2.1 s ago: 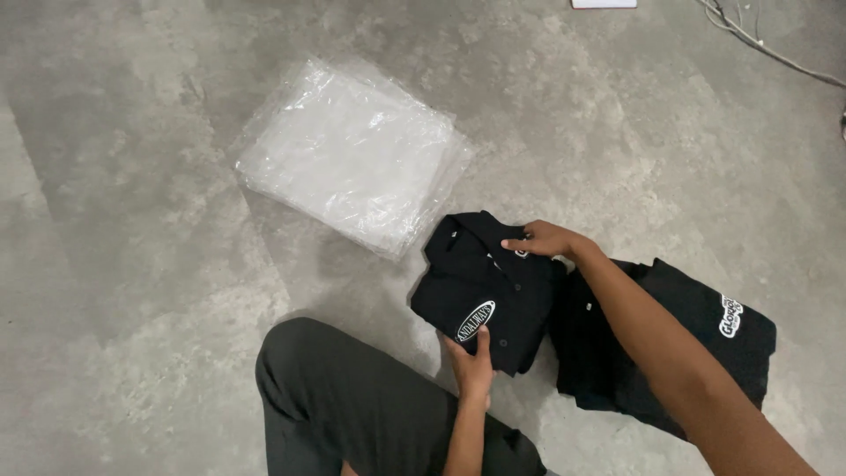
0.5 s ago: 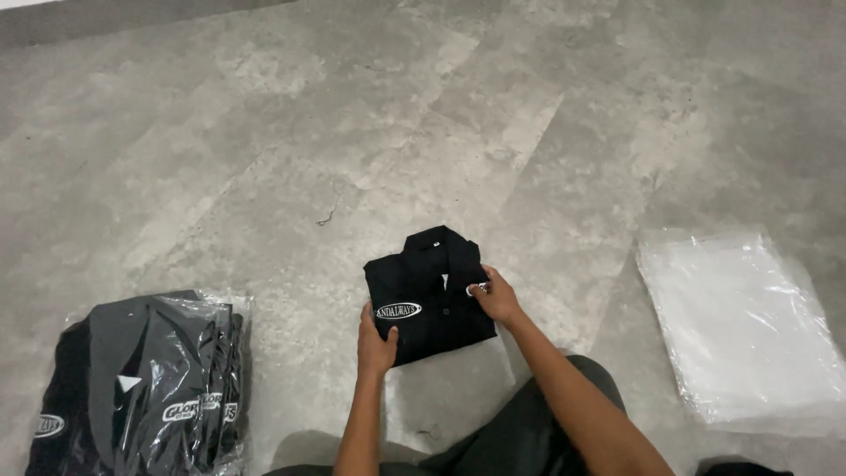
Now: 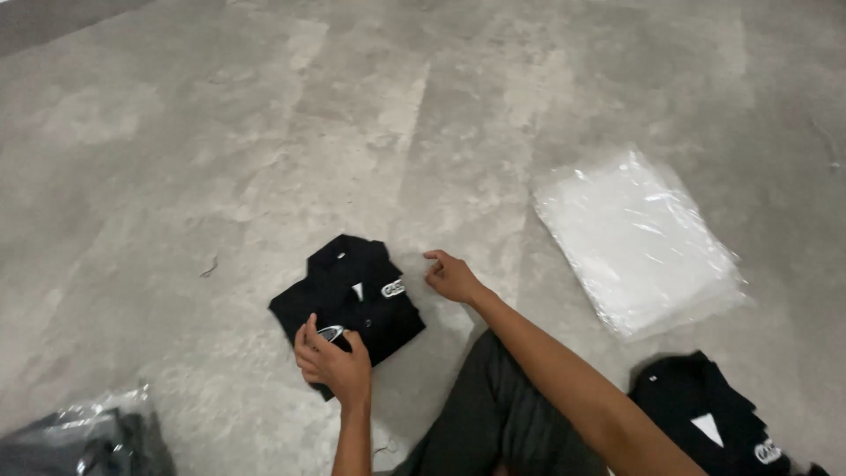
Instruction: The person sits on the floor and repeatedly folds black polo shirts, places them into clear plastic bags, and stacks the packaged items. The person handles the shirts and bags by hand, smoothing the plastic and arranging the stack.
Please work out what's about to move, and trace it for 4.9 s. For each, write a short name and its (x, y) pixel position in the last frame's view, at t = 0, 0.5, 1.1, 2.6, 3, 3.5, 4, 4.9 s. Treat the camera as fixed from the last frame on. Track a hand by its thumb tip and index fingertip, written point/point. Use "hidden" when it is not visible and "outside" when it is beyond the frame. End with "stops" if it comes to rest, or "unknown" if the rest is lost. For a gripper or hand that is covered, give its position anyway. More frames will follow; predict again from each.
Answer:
folded black polo shirt: (349, 307) (347, 314) (347, 314) (347, 314) (347, 314) (347, 314) (351, 317) (385, 269)
clear plastic bag: (634, 243) (634, 243) (640, 247) (462, 299) (386, 340) (293, 369) (236, 395) (259, 371)
left hand: (344, 337)/(315, 318) (561, 292)/(561, 271) (589, 272)/(585, 248) (374, 275)/(372, 275) (280, 333)/(281, 319) (275, 324)/(255, 311) (302, 361)/(280, 353) (321, 363)/(305, 349)
right hand: (425, 276)/(424, 256) (587, 288)/(599, 270) (616, 271)/(617, 277) (413, 361)/(415, 344) (425, 296)/(442, 264) (350, 389)/(357, 388) (394, 292)/(402, 282) (402, 274)/(415, 261)

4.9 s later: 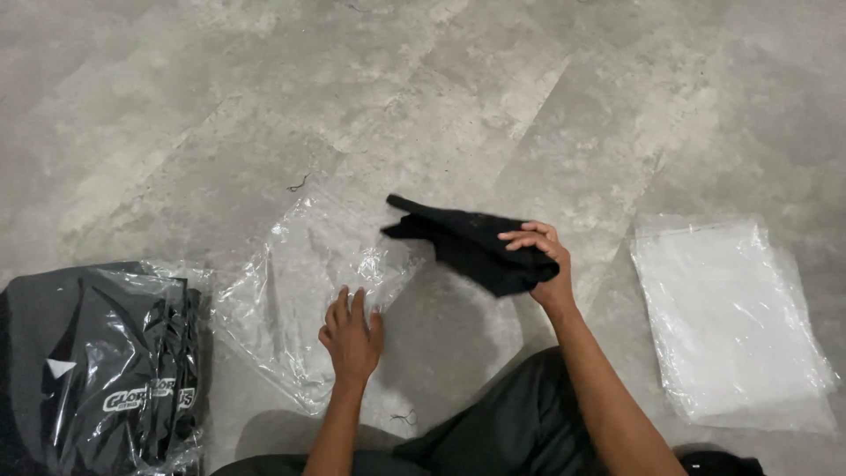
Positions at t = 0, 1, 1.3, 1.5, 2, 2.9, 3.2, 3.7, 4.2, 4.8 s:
folded black polo shirt: (476, 246) (494, 266) (495, 266) (493, 267) (498, 264) (517, 273) (527, 269) (513, 273) (514, 275) (485, 284)
clear plastic bag: (315, 297) (313, 303) (313, 303) (313, 303) (313, 303) (320, 305) (366, 260) (371, 264) (371, 264) (351, 250)
left hand: (375, 313)/(362, 293) (438, 261)/(425, 246) (459, 260)/(437, 241) (465, 264)/(432, 251) (503, 271)/(476, 266) (391, 284)/(357, 270) (413, 301)/(403, 294) (487, 312)/(488, 290) (475, 313)/(485, 301) (388, 304)/(386, 305)
right hand: (495, 258)/(509, 249) (519, 279)/(539, 251) (525, 276)/(542, 244) (527, 276)/(541, 243) (486, 291)/(517, 236) (514, 288)/(540, 245) (515, 287)/(538, 258) (490, 293)/(516, 255) (483, 298)/(515, 259) (480, 317)/(508, 254)

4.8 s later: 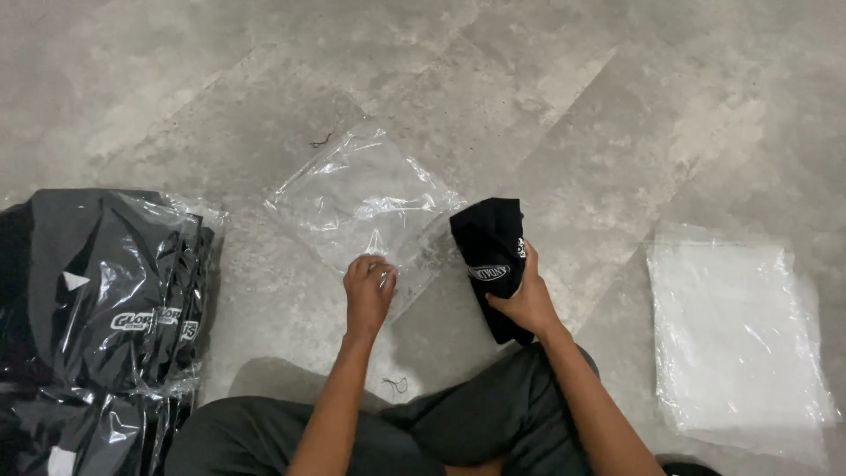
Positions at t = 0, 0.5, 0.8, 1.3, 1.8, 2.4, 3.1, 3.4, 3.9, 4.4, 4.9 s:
folded black polo shirt: (494, 264) (455, 267) (444, 263) (420, 254) (417, 257) (433, 267) (432, 264) (421, 250) (410, 244) (396, 231) (378, 208)
clear plastic bag: (366, 212) (366, 205) (365, 209) (348, 208) (353, 216) (362, 213) (381, 208) (380, 215) (386, 225) (377, 220) (367, 217)
left hand: (394, 272)/(392, 272) (390, 255)/(393, 252) (398, 262)/(400, 256) (358, 281)/(353, 268) (400, 277)/(388, 286) (405, 288)/(380, 291) (416, 289)/(395, 276) (388, 292)/(400, 292) (408, 317)/(391, 300) (394, 303)/(382, 290) (396, 311)/(388, 296)
right hand: (484, 296)/(522, 238) (474, 303)/(481, 244) (462, 299)/(466, 244) (444, 289)/(448, 234) (443, 288)/(447, 232) (440, 291)/(459, 241) (434, 287)/(460, 237) (418, 274)/(446, 242) (417, 269)/(453, 209) (404, 248)/(432, 205) (363, 223)/(412, 176)

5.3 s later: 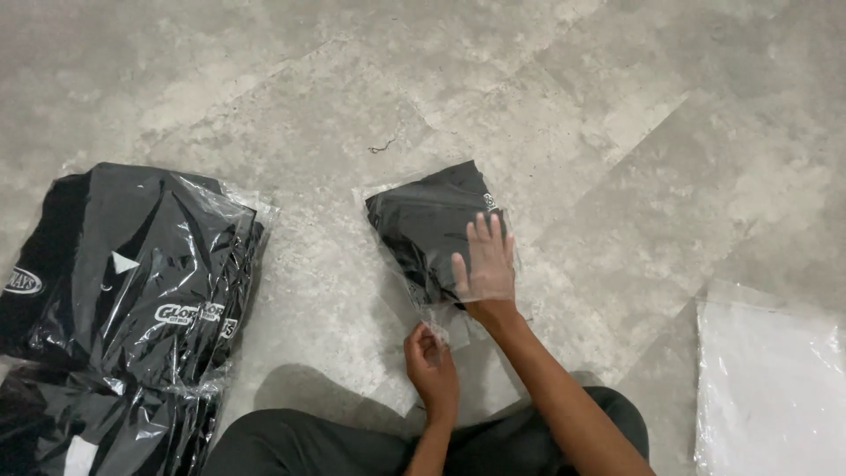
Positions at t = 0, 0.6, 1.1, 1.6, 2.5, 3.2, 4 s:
folded black polo shirt: (435, 234) (428, 228) (430, 233) (441, 253) stops
clear plastic bag: (438, 249) (431, 248) (435, 253) (444, 278) (440, 284) (444, 267) (443, 264)
left hand: (438, 340)/(424, 324) (425, 342)/(411, 333) (412, 346)/(404, 343) (380, 362)/(371, 350) (399, 376)/(423, 332) (390, 356)/(388, 342) (386, 308)/(384, 311)
right hand: (457, 256)/(471, 225) (393, 266)/(430, 217) (458, 292)/(482, 256) (528, 361)/(526, 337) (514, 365)/(501, 327) (523, 350)/(511, 327) (527, 309)/(523, 318)

